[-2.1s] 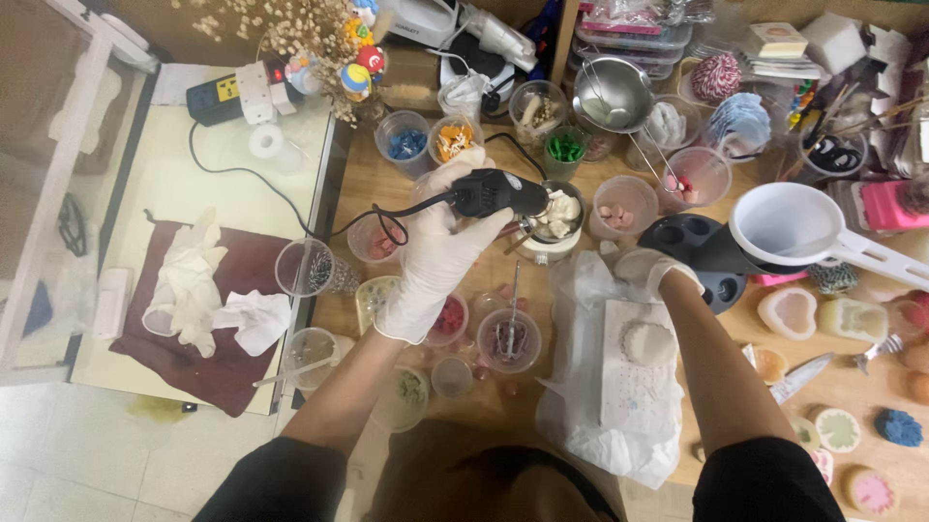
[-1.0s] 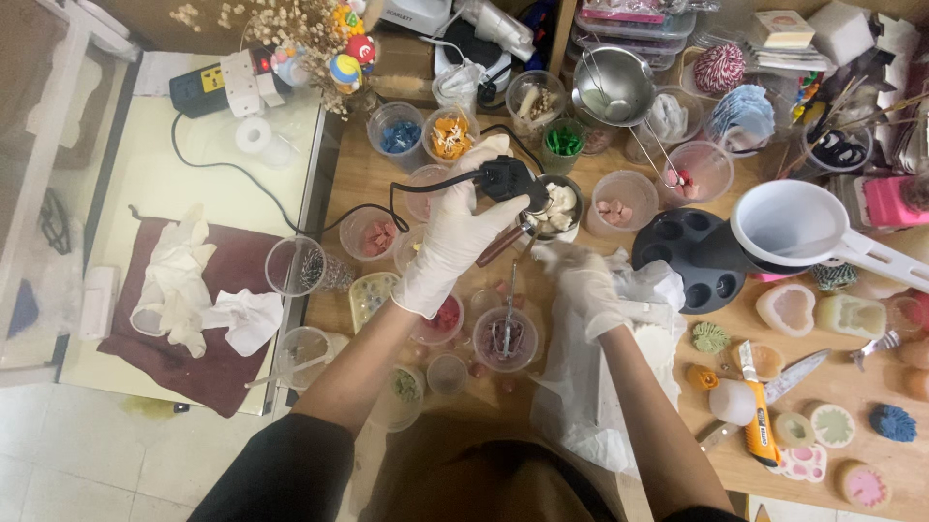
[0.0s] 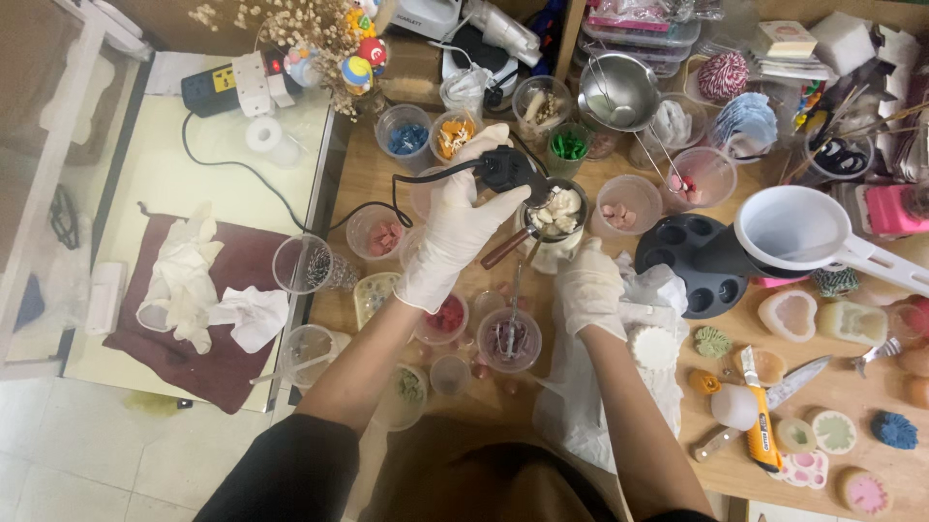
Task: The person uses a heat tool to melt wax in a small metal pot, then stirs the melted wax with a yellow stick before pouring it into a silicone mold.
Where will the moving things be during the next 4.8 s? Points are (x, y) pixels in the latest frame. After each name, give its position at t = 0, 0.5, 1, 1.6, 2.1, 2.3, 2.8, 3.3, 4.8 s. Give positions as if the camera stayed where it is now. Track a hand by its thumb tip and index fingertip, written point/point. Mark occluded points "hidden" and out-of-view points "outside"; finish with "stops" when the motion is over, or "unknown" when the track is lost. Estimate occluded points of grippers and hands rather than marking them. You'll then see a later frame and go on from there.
thin metal stirring spoon: (536, 246) (536, 246) (536, 246) (546, 252) (563, 223) (571, 222) stops
small crumpled white tissue: (553, 257) (542, 270) (514, 254) (550, 275) stops
right hand: (568, 250)/(583, 251) (550, 276)/(545, 266) (509, 250)/(503, 244) (544, 271)/(551, 262) (565, 240)/(563, 224) (594, 227)/(593, 219) (591, 224)/(587, 218) (591, 219)/(589, 215) (590, 235)/(586, 220)

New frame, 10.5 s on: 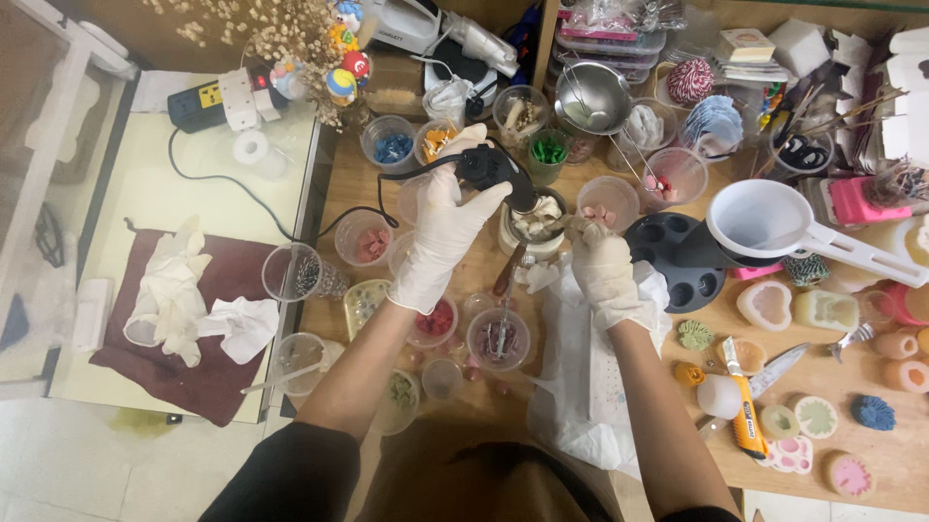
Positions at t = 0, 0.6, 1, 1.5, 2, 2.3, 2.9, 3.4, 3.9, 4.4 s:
right hand: (574, 231)/(569, 224) (580, 228)/(579, 223) (582, 224)/(583, 219) (593, 222)/(581, 222) (584, 228)/(579, 225) (571, 232)/(573, 222) (563, 233)/(559, 229) (582, 236)/(582, 229) stops

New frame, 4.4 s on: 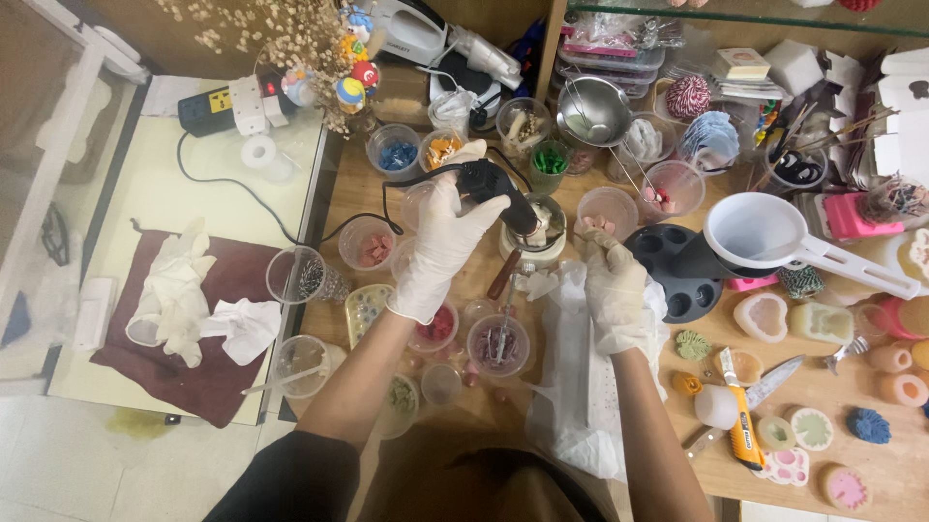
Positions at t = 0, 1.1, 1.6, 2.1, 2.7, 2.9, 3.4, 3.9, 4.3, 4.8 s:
left hand: (503, 205)/(483, 158) (488, 199)/(465, 146) (494, 204)/(472, 158) (494, 203)/(471, 153) (500, 204)/(474, 151) (503, 204)/(481, 156) (491, 201)/(469, 163) (491, 201)/(466, 162) (490, 199)/(470, 168) (489, 197)/(463, 159)
right hand: (590, 242)/(587, 235) (686, 292)/(672, 286) (614, 266)/(613, 272) (626, 265)/(618, 275) (728, 278)/(692, 290) (673, 253)/(651, 271) (565, 245)/(568, 233) (582, 235)/(583, 223) (575, 239)/(574, 231) (569, 237)/(566, 230)

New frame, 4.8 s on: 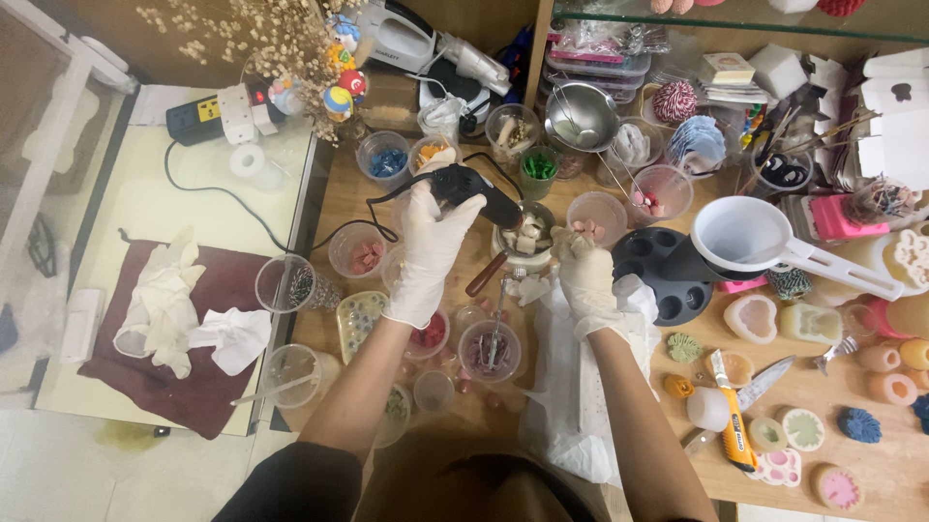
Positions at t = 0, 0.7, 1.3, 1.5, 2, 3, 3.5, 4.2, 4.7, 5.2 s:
right hand: (561, 239)/(557, 232) (555, 240)/(553, 234) (556, 236)/(553, 233) (556, 236)/(554, 231) (557, 235)/(555, 233) (558, 234)/(556, 231) (557, 224)/(565, 228) (541, 222)/(538, 215) (551, 234)/(554, 231) (559, 229)/(557, 222)

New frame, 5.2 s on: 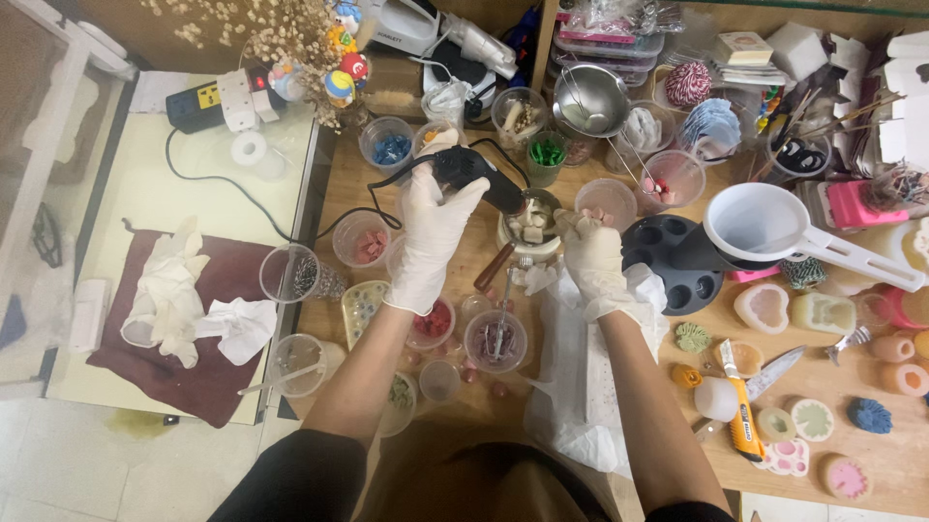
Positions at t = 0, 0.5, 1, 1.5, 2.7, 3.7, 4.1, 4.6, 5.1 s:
right hand: (564, 221)/(562, 213) (564, 228)/(561, 216) (559, 226)/(555, 216) (579, 217)/(580, 215) (554, 220)/(565, 227) (548, 229)/(548, 234) (568, 227)/(571, 220) (551, 225)/(547, 228) (553, 226)/(549, 222)

